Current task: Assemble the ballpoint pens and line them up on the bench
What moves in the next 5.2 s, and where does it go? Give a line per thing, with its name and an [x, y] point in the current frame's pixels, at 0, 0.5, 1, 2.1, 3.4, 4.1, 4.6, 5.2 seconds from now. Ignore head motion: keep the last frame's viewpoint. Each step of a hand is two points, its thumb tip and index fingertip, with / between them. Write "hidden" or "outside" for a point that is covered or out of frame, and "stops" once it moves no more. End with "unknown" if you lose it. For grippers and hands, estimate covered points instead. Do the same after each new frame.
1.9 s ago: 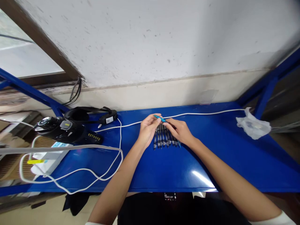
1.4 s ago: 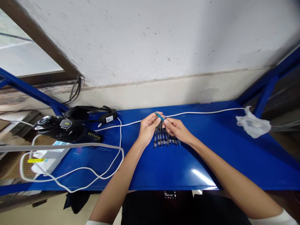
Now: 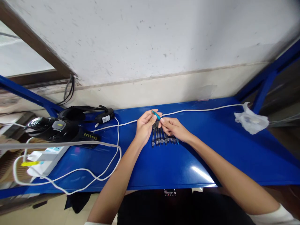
blue ballpoint pen: [160, 119] [162, 121] [161, 122] [160, 120] [162, 116] [192, 115] [191, 114] [183, 114]
grey ballpoint pen: [153, 137] [153, 137] [153, 137] [153, 137] [153, 137] [153, 137] [155, 135] [147, 140]
left hand: [157, 116]/[157, 111] [157, 115]/[157, 111] [156, 115]/[157, 111] [156, 115]/[158, 114] [155, 115]/[158, 113] [155, 124]/[152, 126] [152, 126]/[152, 122] [152, 128]/[153, 124]
right hand: [162, 119]/[161, 128] [162, 119]/[163, 126] [161, 121]/[162, 125] [161, 121]/[159, 126] [166, 114]/[167, 119] [202, 99]/[199, 114] [201, 99]/[198, 113] [181, 104]/[184, 99]

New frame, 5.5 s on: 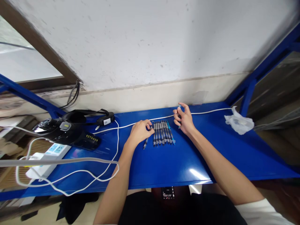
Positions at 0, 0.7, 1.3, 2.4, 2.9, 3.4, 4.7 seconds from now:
blue ballpoint pen: [180, 116] [185, 107] [184, 125] [190, 130] stops
grey ballpoint pen: [147, 139] [149, 118] [157, 125] [160, 122] [164, 126] [161, 127] [159, 124]
left hand: [151, 130]/[152, 126] [141, 114]/[140, 112] [150, 117]/[151, 115] [164, 127]/[166, 124] [164, 131]/[168, 127] [167, 131]/[166, 125] [162, 125]/[164, 125]
right hand: [177, 107]/[180, 104] [177, 104]/[174, 109] [179, 129]/[186, 139] [172, 184]/[170, 180] unknown

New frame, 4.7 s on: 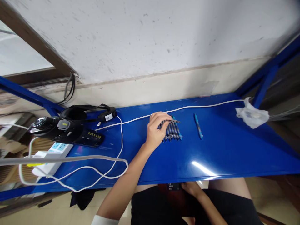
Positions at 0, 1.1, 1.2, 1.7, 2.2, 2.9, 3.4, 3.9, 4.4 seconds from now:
grey ballpoint pen: [170, 121] [177, 132] [178, 133] [165, 118] [167, 118] [166, 119] [165, 117] [164, 117] [153, 114]
left hand: [170, 121]/[172, 120] [177, 127]/[176, 126] [177, 128]/[177, 128] [164, 116]/[166, 109] [166, 119]/[163, 111] [165, 116]/[162, 118] [166, 118]/[163, 117] [167, 117]/[163, 116] [149, 110]/[151, 112]
right hand: [181, 183]/[176, 178] [184, 188]/[183, 192] [189, 197]/[185, 200] [166, 119]/[168, 127] [170, 123]/[170, 128] [170, 123]/[169, 125] [170, 121]/[165, 120] [170, 122]/[169, 123] [172, 120]/[170, 122]

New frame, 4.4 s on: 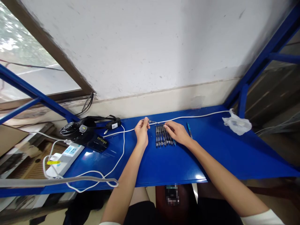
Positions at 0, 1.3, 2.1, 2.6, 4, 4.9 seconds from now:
grey ballpoint pen: [150, 122] [160, 124] [161, 126] [161, 125] [156, 121] [157, 122]
left hand: [147, 118]/[149, 121] [160, 124]/[159, 122] [166, 128]/[165, 126] [165, 128]/[165, 126] [155, 122]/[155, 119] [156, 122]/[156, 120]

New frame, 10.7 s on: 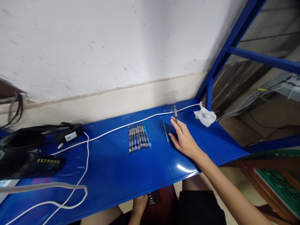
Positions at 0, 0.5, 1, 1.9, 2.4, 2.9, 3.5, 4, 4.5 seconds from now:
grey ballpoint pen: [176, 116] [176, 114] [174, 116] [173, 120] [174, 121] [174, 121] [181, 131] stops
left hand: [148, 189]/[150, 185] [153, 188]/[150, 182] [154, 188]/[148, 183] [153, 199]/[146, 184] [153, 198]/[147, 183] [150, 182]/[145, 179] [150, 181]/[147, 177] [147, 183]/[149, 183] [148, 182]/[147, 178]
right hand: [172, 135]/[172, 120] [171, 134]/[172, 118] [171, 134]/[171, 118] [169, 135]/[169, 122] [170, 134]/[169, 122] [171, 134]/[169, 123] [175, 151]/[176, 134] [176, 150]/[176, 134] [176, 150]/[178, 132]

